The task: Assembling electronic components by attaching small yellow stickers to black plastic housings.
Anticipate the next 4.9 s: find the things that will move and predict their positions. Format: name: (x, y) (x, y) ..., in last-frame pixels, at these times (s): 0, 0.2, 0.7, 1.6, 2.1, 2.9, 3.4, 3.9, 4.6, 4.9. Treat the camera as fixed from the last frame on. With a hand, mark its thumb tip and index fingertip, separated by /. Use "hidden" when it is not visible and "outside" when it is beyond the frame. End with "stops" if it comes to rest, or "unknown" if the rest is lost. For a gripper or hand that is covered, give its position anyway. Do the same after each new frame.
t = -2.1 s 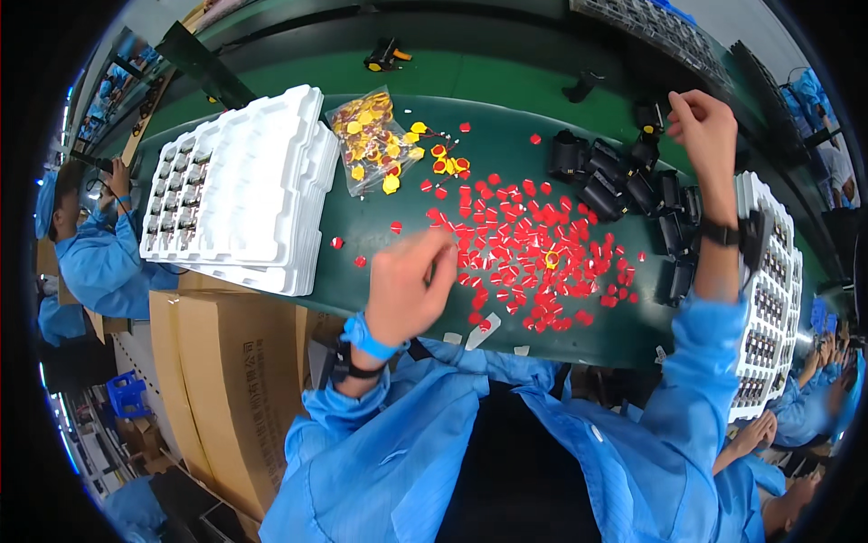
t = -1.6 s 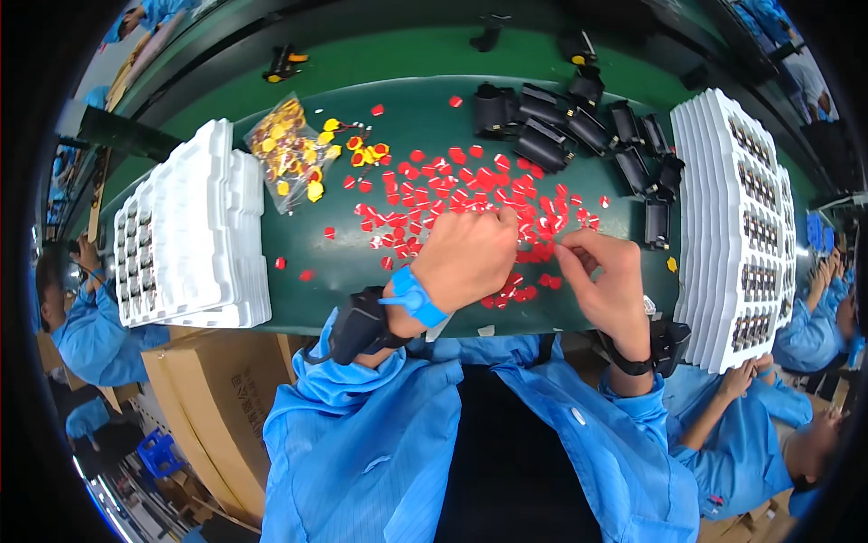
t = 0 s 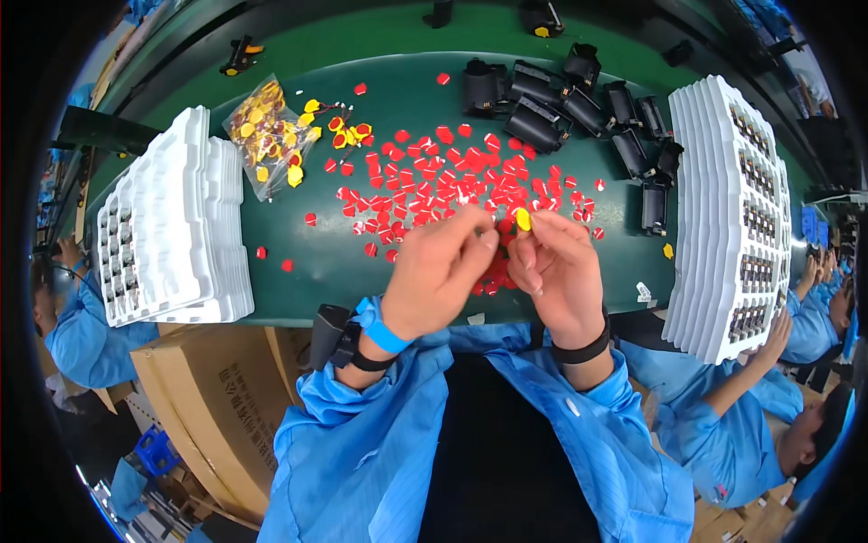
black plastic housing: (438, 12) (438, 12) (438, 12) (436, 8) (520, 172) (539, 226) (496, 232) (499, 238) stops
yellow sticker with wire: (522, 219) (509, 227) (605, 228) (566, 248) (514, 201) (529, 272) hidden hidden hidden hidden
metal roller mechanism: hidden hidden hidden hidden hidden hidden hidden (126, 220) (545, 294) (569, 257)
left hand: (481, 234)/(476, 230) (500, 244)/(502, 240) (365, 183)/(351, 188) (446, 31)/(431, 27) (513, 220)/(510, 194) (530, 265)/(526, 248) (235, 226)/(222, 206) (122, 229)/(122, 209) (475, 290)/(499, 229) (478, 276)/(500, 205)
right hand: (542, 220)/(525, 233) (528, 225)/(510, 235) (618, 227)/(603, 242) (586, 253)/(577, 253) (531, 204)/(535, 203) (528, 265)/(547, 184) (516, 264)/(514, 219) (564, 262)/(564, 230) (537, 330)/(549, 258) (561, 303)/(577, 225)

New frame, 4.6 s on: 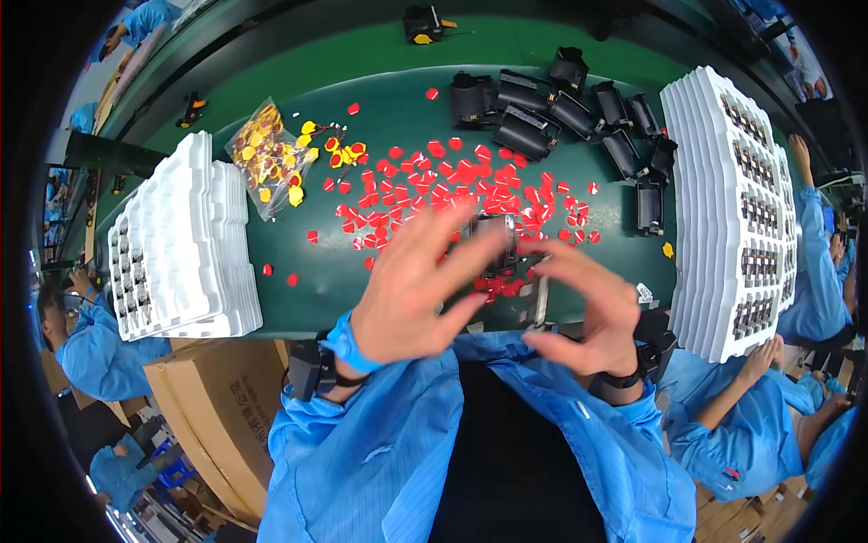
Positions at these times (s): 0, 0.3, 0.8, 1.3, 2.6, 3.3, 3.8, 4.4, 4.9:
black plastic housing: (492, 244) (493, 250) (499, 277) (490, 275) (500, 279) (601, 31) (572, 27) stops
yellow sticker with wire: hidden hidden hidden hidden hidden (289, 196) (289, 196) (274, 203) (464, 261)
metal roller mechanism: (538, 299) (560, 261) (534, 268) (521, 272) (531, 266) (619, 36) hidden hidden hidden
left hand: (471, 298)/(489, 237) (474, 284)/(491, 213) (476, 312)/(496, 229) (476, 312)/(485, 222) (506, 272)/(506, 242) (396, 286)/(389, 254) (321, 261)/(320, 264) (286, 206)/(283, 216) (452, 270)/(460, 250)
right hand: (533, 335)/(540, 263) (555, 307)/(566, 228) (537, 308)/(532, 240) (531, 321)/(516, 268) (527, 279)/(535, 271) (619, 34)/(627, 40) (616, 3)/(629, 11) (556, 275)/(552, 264) (485, 249)/(476, 270)

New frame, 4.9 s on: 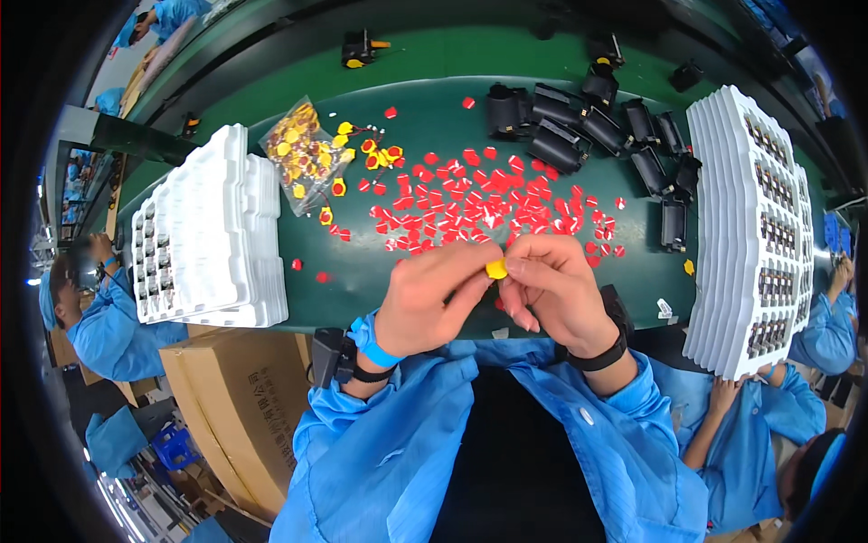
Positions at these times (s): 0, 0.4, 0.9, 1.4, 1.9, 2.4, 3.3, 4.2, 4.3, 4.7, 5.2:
black plastic housing: (686, 76) (686, 76) (686, 76) (686, 76) (686, 76) (548, 96) (537, 242) (508, 240) (512, 223) (509, 233) (509, 233)
yellow sticker with wire: (496, 269) (516, 260) (532, 267) (594, 251) (601, 267) (596, 269) (543, 272) (515, 280) hidden hidden hidden
left hand: (483, 277)/(493, 258) (508, 278)/(517, 273) (518, 284)/(522, 286) (390, 143)/(376, 139) outside/(459, 1) (558, 112)/(532, 99) (540, 290)/(535, 274) (515, 288)/(514, 273) (506, 272)/(517, 250) (180, 243)/(178, 243) (152, 255)/(145, 240)
right hand: (516, 258)/(507, 278) (533, 258)/(519, 271) (543, 267)/(529, 277) (583, 247)/(573, 258) (606, 270)/(594, 275) (603, 275)/(596, 277) (558, 277)/(561, 277) (536, 282)/(535, 224) (549, 268)/(539, 228) (604, 248)/(598, 234) (605, 270)/(599, 258)

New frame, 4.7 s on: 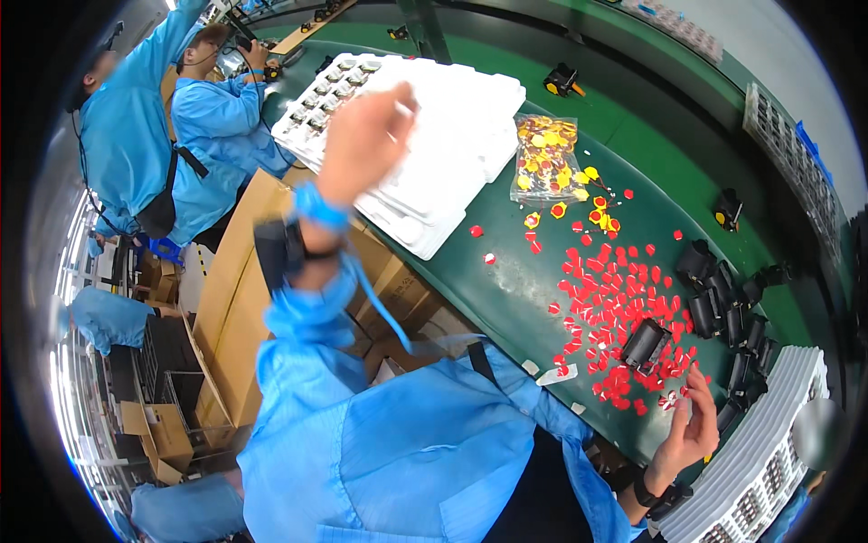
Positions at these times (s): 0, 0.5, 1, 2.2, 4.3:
black plastic housing: (646, 345) (646, 345) (646, 345) (655, 382) (658, 393)
metal roller mechanism: hidden (353, 80) (614, 403) (668, 398) (669, 388)
left hand: (411, 119)/(408, 116) (347, 97)/(353, 81) (584, 410)/(613, 410) (610, 396)/(671, 353) (621, 414)/(666, 360)
right hand: (682, 399)/(686, 387) (675, 414)/(679, 403) (588, 435)/(632, 383) (651, 426)/(680, 387) (654, 402)/(665, 385)

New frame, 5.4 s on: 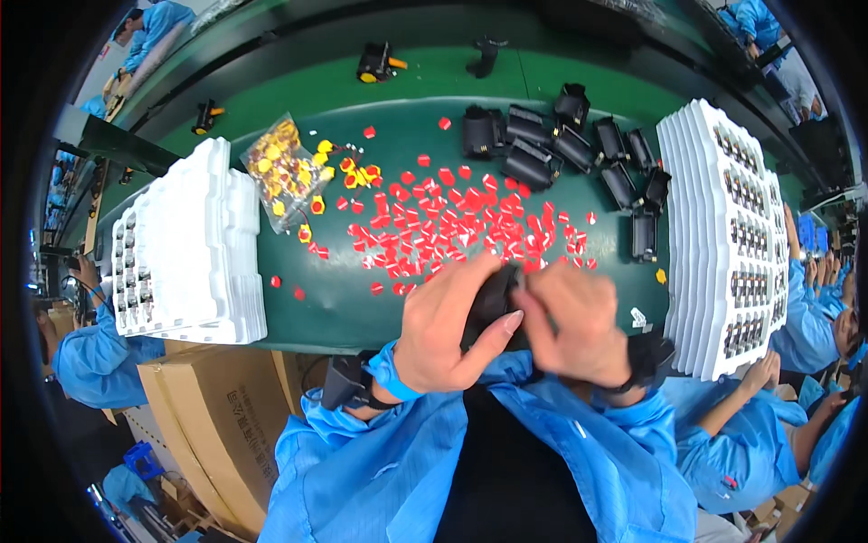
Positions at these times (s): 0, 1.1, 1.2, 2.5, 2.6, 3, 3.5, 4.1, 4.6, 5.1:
black plastic housing: (494, 304) (513, 50) stops
black plastic housing: (486, 56) (486, 56) (486, 56) (486, 56) (486, 56) (486, 56) (448, 82) (499, 233) (509, 262) (533, 280)
yellow sticker with wire: (304, 233) (310, 248) (335, 252) (598, 287) (602, 283) (588, 287) (580, 283) (508, 264) (515, 291) (520, 330)
left hand: (501, 312)/(496, 266) (323, 255)/(317, 251) (339, 261)/(334, 254) (435, 268)/(435, 266) (435, 233)/(432, 233) (474, 155)/(437, 159) (454, 117)/(440, 93) (496, 283)/(495, 249) (507, 308)/(500, 287) (533, 332)/(525, 306)
right hand: (529, 277)/(535, 272) (539, 297)/(542, 282) (529, 327)/(533, 311) (607, 285)/(590, 305) (611, 281)/(593, 298) (594, 286)/(580, 299) (589, 281)/(576, 295) (517, 268)/(526, 269) (512, 303)/(517, 224) (534, 311)/(541, 238)

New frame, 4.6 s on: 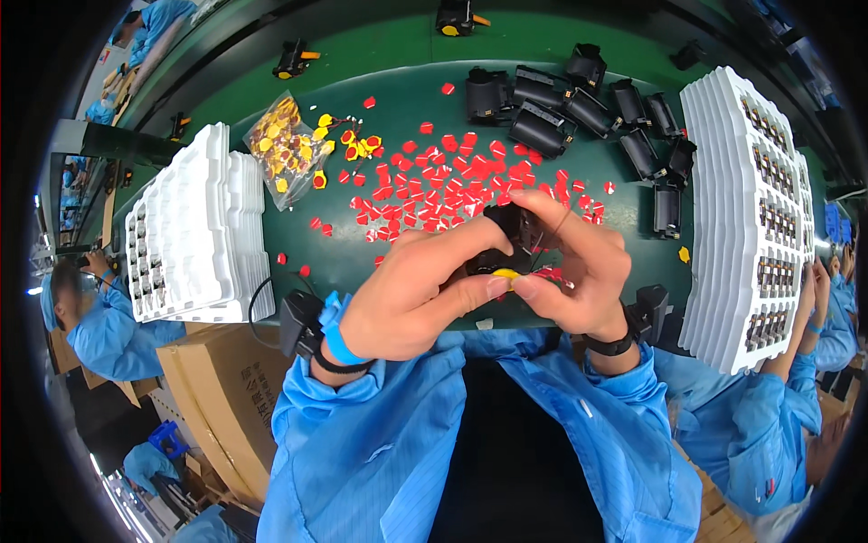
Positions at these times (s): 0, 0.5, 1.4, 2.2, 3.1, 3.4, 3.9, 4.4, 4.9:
black plastic housing: (506, 240) (539, 257) (536, 239) stops
yellow sticker with wire: (506, 276) (533, 305) hidden hidden hidden hidden hidden hidden hidden
left hand: (503, 292)/(497, 267) (532, 318)/(525, 288) (142, 273)/(140, 257) (525, 323)/(545, 311) (450, 360)/(455, 358) (447, 354)/(451, 351) (489, 345)/(490, 342) (480, 360)/(486, 361) (509, 352)/(527, 349)
right hand: (512, 284)/(517, 196) (537, 293)/(548, 211) (610, 280)/(613, 239) (524, 325)/(535, 292) (486, 240)/(491, 224) (481, 222)/(492, 204) (474, 188)/(496, 170) (500, 221)/(516, 200) (480, 239)/(484, 216)

